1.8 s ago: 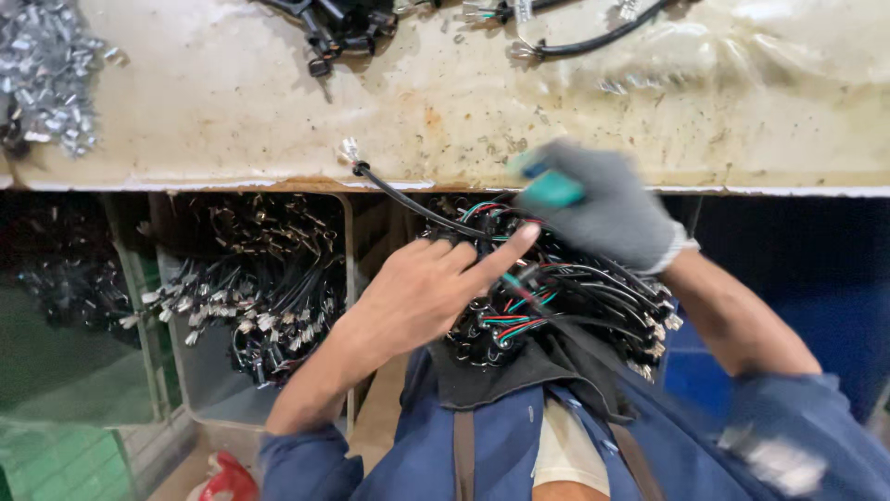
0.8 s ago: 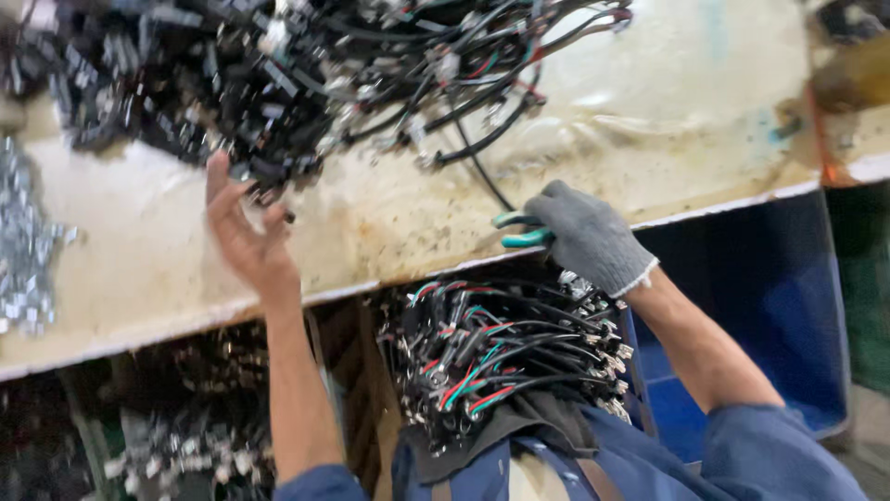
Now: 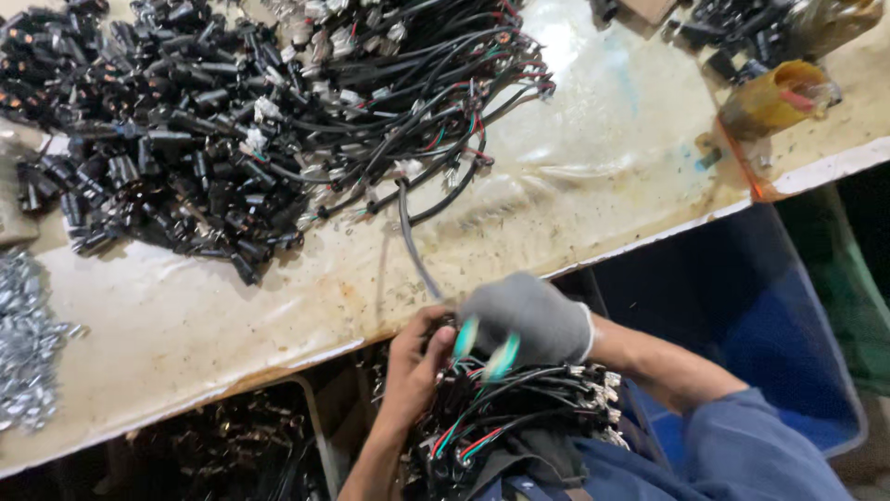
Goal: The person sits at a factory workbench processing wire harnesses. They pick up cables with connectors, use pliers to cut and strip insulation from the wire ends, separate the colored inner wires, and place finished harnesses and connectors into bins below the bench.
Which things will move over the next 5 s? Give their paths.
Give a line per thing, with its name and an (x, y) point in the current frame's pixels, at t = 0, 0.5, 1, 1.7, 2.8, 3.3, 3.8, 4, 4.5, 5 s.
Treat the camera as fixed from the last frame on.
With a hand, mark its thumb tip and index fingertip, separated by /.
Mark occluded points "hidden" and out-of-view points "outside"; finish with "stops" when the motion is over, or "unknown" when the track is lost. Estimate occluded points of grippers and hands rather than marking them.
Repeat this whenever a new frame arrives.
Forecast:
teal-handled pliers: (484, 348) (575, 283) (469, 185) (431, 197) (522, 266) (589, 291) (573, 224) (546, 253) (539, 169) (462, 269)
black wire harness: (416, 257) (403, 280) (532, 334) hidden hidden hidden hidden hidden hidden hidden
bunch of black wire harnesses: (417, 118) (417, 118) (417, 118) (433, 213) (435, 192) stops
black wire harness: hidden hidden hidden hidden (404, 240) (384, 275) (391, 275) (393, 275) (540, 234) (532, 415)
black wire harness: hidden hidden hidden hidden (409, 262) (374, 314) (375, 313) (376, 302) (388, 279) (388, 279)
black ignition switch barrel: hidden hidden hidden hidden (431, 333) (440, 337) (451, 337) (451, 354) hidden hidden
left hand: (448, 333)/(453, 316) (459, 338)/(458, 317) (439, 352)/(443, 293) (213, 180)/(163, 155) (426, 328)/(440, 313) (438, 338)/(449, 326) (455, 340)/(464, 329) (455, 337)/(460, 336) (570, 339)/(554, 271) (484, 495)/(511, 465)
right hand: (483, 323)/(471, 306) (494, 308)/(494, 299) (445, 193)/(449, 176) (437, 186)/(440, 182) (484, 279)/(486, 271) (482, 339)/(502, 336) (528, 268)/(534, 265) (511, 298)/(515, 298) (504, 184)/(497, 182) (484, 244)/(457, 238)

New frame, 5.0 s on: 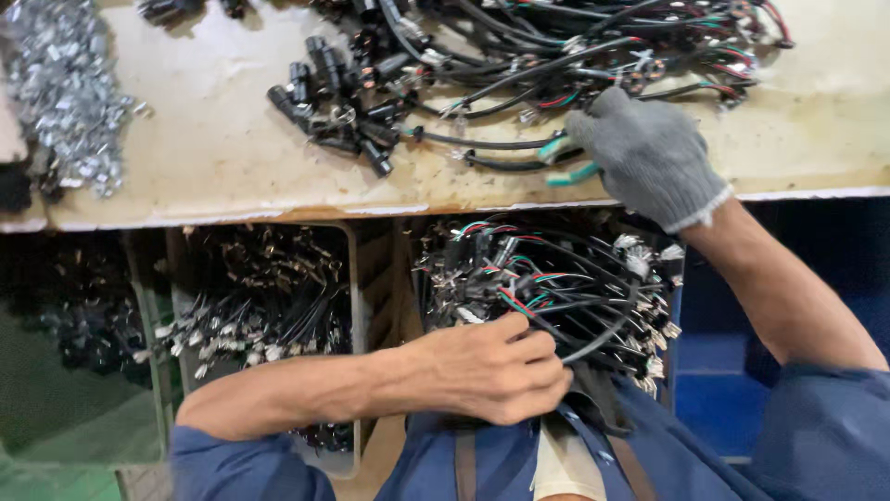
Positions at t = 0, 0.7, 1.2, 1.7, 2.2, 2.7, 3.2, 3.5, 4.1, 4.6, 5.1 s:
teal-handled pliers: (569, 160) (597, 184) (604, 196) (648, 212) (754, 243) (655, 154) (583, 191) (566, 186) (568, 194) (606, 172) (597, 204)
black wire harness: (489, 143) (513, 156) (522, 173) (506, 160) (447, 199) (476, 232) hidden hidden hidden hidden hidden
black wire harness: hidden hidden hidden hidden hidden hidden hidden hidden hidden (521, 135) (492, 162)
black ignition switch barrel: hidden (339, 119) (376, 179) (507, 240) (514, 241) hidden hidden hidden hidden hidden hidden
black ignition switch barrel: hidden hidden hidden (384, 157) (384, 157) (384, 157) (384, 157) (393, 187) (471, 202) (485, 227) (510, 230)
left hand: (518, 391)/(557, 375) (342, 134)/(336, 102) (352, 164)/(371, 158) (521, 253)/(536, 209) (530, 252)/(536, 226) (521, 269)/(546, 204) (387, 174)/(372, 151) (423, 199)/(395, 173) (497, 199)/(495, 197) (483, 243)/(494, 234) (524, 240)/(516, 207)
right hand: (608, 137)/(578, 120) (620, 189)/(619, 160) (623, 205)/(625, 186) (587, 208)/(591, 171) (618, 260)/(610, 221) (576, 162)/(583, 131) (599, 187)/(602, 171) (589, 159)/(577, 117) (595, 193)/(596, 178) (571, 202)/(567, 193) (538, 220)/(530, 202)

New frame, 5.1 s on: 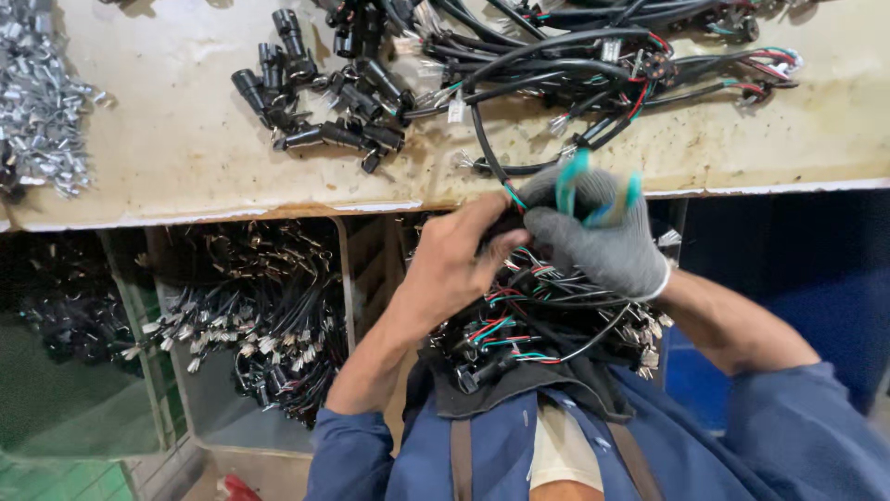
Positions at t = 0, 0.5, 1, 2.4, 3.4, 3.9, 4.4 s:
teal-handled pliers: (598, 195) (552, 253) (764, 183) (675, 157) (565, 260) (774, 240) (646, 108)
black wire harness: (542, 167) (542, 167) (542, 167) (591, 154) (448, 194) (501, 191) (592, 294)
black ignition switch barrel: hidden hidden hidden hidden (505, 247) (525, 261) hidden
left hand: (521, 235)/(513, 199) (509, 224)/(523, 207) (499, 227)/(514, 214) (397, 185)/(406, 156) (530, 253)/(533, 214) (542, 275)/(547, 226) (492, 311)/(498, 260)
right hand: (535, 212)/(527, 193) (531, 243)/(536, 221) (615, 218)/(633, 196) (671, 147)/(697, 141) (524, 263)/(539, 240) (677, 250)/(683, 244) (658, 89)/(662, 85)

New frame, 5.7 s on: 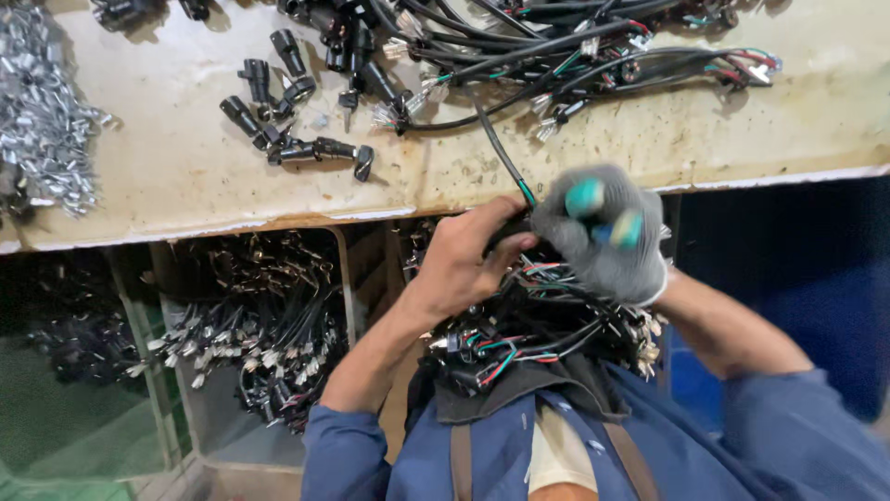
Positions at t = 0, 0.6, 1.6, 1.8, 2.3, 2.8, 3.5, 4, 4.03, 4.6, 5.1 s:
teal-handled pliers: (604, 214) (560, 83) (565, 184) (566, 173) (532, 300) (766, 238) (523, 106) (561, 183) (560, 178) (568, 184) (533, 294)
black wire harness: (501, 150) (480, 172) hidden hidden hidden hidden hidden hidden hidden hidden hidden
black wire harness: hidden hidden (500, 132) (481, 140) (489, 146) (459, 174) (587, 346) hidden hidden hidden hidden
black wire harness: (470, 120) (470, 120) (470, 120) (470, 120) (470, 120) (470, 120) (470, 120) (449, 154) (450, 151) (461, 139) (428, 186)
black ignition switch barrel: (510, 230) (482, 281) hidden hidden hidden hidden hidden hidden hidden hidden hidden
black ignition switch barrel: hidden hidden hidden (369, 90) (490, 246) (501, 255) hidden hidden hidden hidden hidden
black ignition switch barrel: hidden hidden hidden hidden hidden hidden hidden hidden hidden (452, 187) (487, 236)
left hand: (529, 243)/(529, 207) (536, 296)/(545, 217) (386, 92)/(363, 82) (373, 92)/(355, 55) (510, 254)/(526, 200) (522, 269)/(527, 223) (505, 370)/(497, 310) (371, 59)/(337, 28) (374, 58)/(342, 28) (445, 194)/(451, 166) (506, 234)/(514, 214)
right hand: (552, 210)/(561, 220) (514, 102)/(526, 102) (573, 186)/(583, 165) (583, 177)/(580, 139) (551, 268)/(528, 244) (650, 234)/(642, 251) (547, 78)/(539, 62) (570, 185)/(557, 146) (577, 186)/(560, 147) (595, 177)/(590, 157) (537, 256)/(534, 247)

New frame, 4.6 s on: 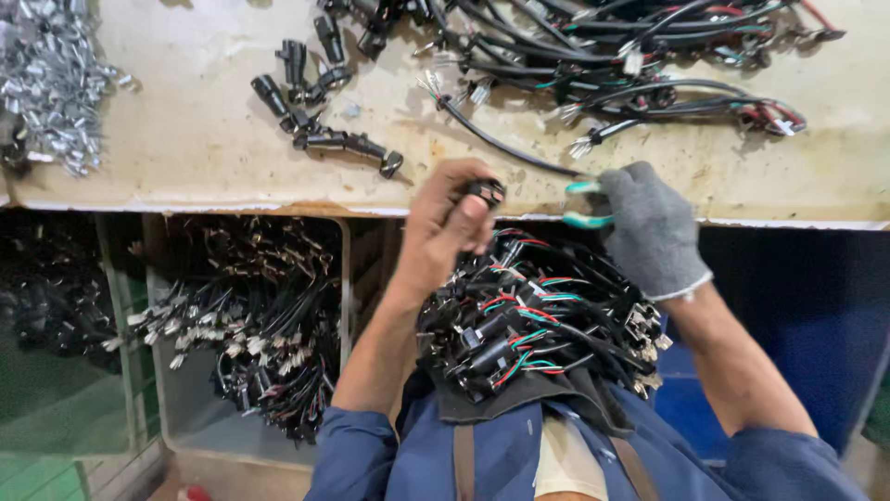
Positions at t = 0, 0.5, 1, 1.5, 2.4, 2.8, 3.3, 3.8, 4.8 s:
teal-handled pliers: (587, 205) (545, 308) (763, 288) (541, 95) (533, 230) (518, 322) (588, 278) (585, 208) (568, 253)
black wire harness: (503, 147) (477, 190) (504, 194) (626, 389) hidden hidden hidden hidden hidden
black wire harness: hidden hidden hidden hidden (512, 147) (500, 136) (475, 159) (516, 153) (461, 179)
black ignition switch barrel: (481, 193) (508, 246) (516, 262) hidden hidden hidden hidden hidden hidden
black ignition switch barrel: (364, 146) (364, 146) (364, 146) (364, 146) (463, 214) (501, 237) (509, 241) (486, 221) (501, 235)
left hand: (475, 200)/(480, 173) (528, 246)/(536, 228) (534, 275)/(539, 243) (505, 331)/(523, 254) (461, 225)/(471, 197) (506, 238)/(518, 222) (520, 243)/(523, 224) (494, 218)/(503, 194) (513, 240)/(519, 228)
right hand: (613, 201)/(613, 181) (553, 271)/(551, 263) (658, 278)/(644, 275) (568, 82)/(570, 75) (555, 231)/(555, 210) (540, 286)/(533, 262) (536, 261)/(540, 256) (595, 210)/(603, 188) (555, 251)/(572, 253)

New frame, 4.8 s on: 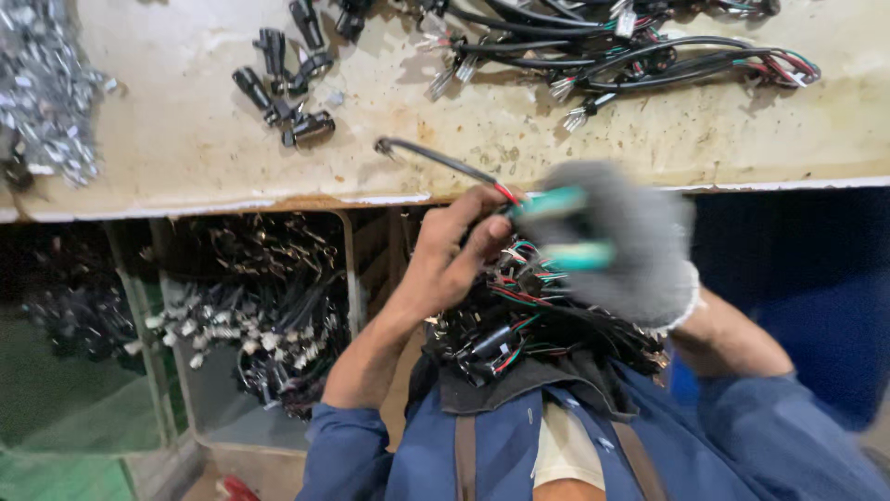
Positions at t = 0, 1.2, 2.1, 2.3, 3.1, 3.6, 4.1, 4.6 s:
teal-handled pliers: (563, 231) (818, 112) (738, 144) (762, 124) (690, 133) (615, 221) (771, 184) (660, 115)
black wire harness: hidden (708, 48) (650, 145) (648, 114) (592, 105) (511, 144) (514, 161) (612, 329)
black wire harness: hidden (666, 107) (588, 173) (608, 154) (580, 121) stops
black ignition switch barrel: hidden hidden (571, 192) (561, 189) (512, 175) (534, 217) (531, 244) hidden
left hand: (506, 222)/(513, 208) (440, 209)/(442, 177) (575, 202)/(586, 159) (577, 150)/(569, 122) (525, 189)/(536, 161) (550, 227)/(559, 193) (550, 252)/(557, 210) (513, 334)/(532, 292)
right hand: (550, 230)/(568, 231) (785, 100)/(783, 82) (721, 142)/(752, 145) (730, 125)/(755, 130) (657, 150)/(680, 122) (584, 208)/(591, 198) (655, 233)/(649, 248) (686, 121)/(684, 86)

